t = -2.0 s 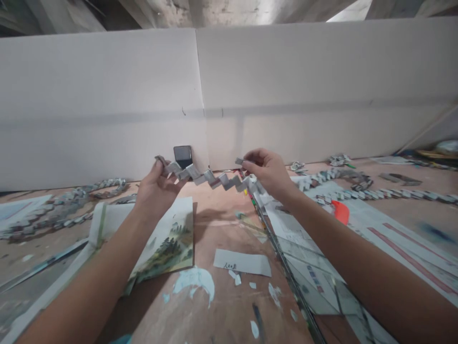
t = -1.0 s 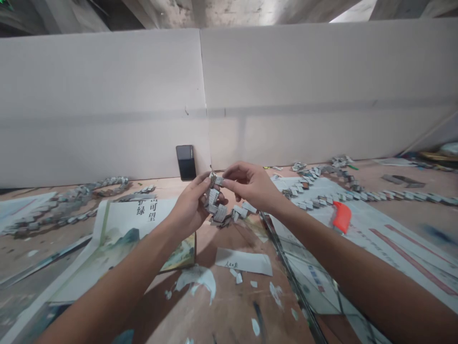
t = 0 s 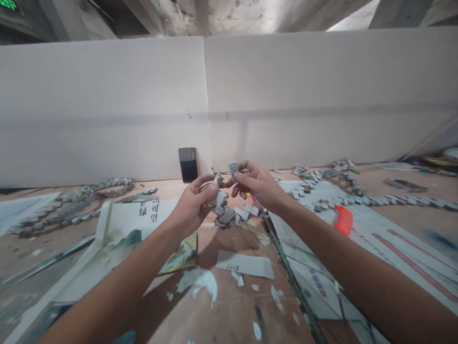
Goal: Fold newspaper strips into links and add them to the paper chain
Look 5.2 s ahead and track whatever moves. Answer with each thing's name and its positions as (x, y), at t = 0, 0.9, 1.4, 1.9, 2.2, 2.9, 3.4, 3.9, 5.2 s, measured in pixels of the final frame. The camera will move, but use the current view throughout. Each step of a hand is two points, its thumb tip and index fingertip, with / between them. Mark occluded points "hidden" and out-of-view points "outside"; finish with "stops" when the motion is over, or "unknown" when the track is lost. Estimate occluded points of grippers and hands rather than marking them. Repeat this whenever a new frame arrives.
folded newspaper strip link: (233, 169) (236, 174) (236, 173) (230, 178) (230, 179) (229, 184) (227, 176) (228, 182) (226, 192)
left hand: (219, 187)/(217, 179) (227, 201)/(231, 193) (210, 179)/(212, 179) (211, 184)/(214, 184) (213, 182)/(215, 185) (212, 181)/(218, 183) (210, 182)/(220, 183) (214, 182)/(219, 185) (216, 194)/(215, 188)
right hand: (232, 173)/(236, 175) (237, 173)/(241, 167) (234, 174)/(237, 173) (232, 178)/(235, 177) (232, 178)/(236, 178) (228, 185)/(234, 194) (226, 182)/(230, 195) (231, 186)/(241, 201) (234, 197)/(250, 202)

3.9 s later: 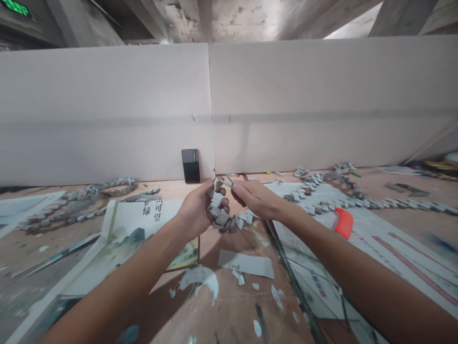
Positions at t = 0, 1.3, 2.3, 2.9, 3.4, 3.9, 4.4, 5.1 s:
folded newspaper strip link: (230, 183) (228, 192) (230, 180) (225, 187) (223, 188) (225, 190) (225, 190) (226, 186)
left hand: (216, 182)/(221, 185) (218, 194)/(217, 188) (222, 184)/(221, 180) (225, 185)/(222, 182) (225, 185)/(221, 182) (224, 189)/(226, 191) (225, 190)/(226, 187) (229, 191)/(227, 182)
right hand: (233, 186)/(242, 201) (235, 197)/(251, 202) (228, 184)/(236, 197) (228, 181)/(228, 185) (224, 186)/(225, 191) (229, 193)/(232, 196) (231, 194)/(234, 197) (232, 189)/(235, 195)

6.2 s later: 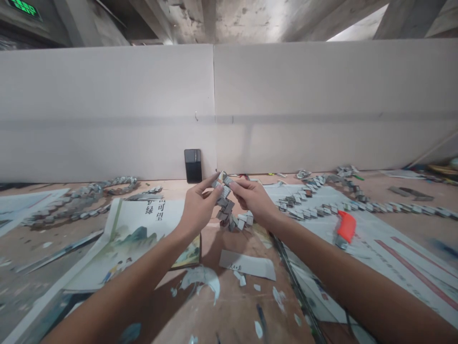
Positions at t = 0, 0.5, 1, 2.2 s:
zigzag folded-newspaper chain: (226, 211) (225, 210) (227, 211) (221, 198)
left hand: (224, 186)/(220, 173) (220, 182)/(216, 180) (224, 184)/(220, 181) (203, 173)/(204, 191)
right hand: (230, 182)/(234, 194) (233, 181)/(236, 187) (232, 185)/(233, 182) (214, 210)/(217, 198)

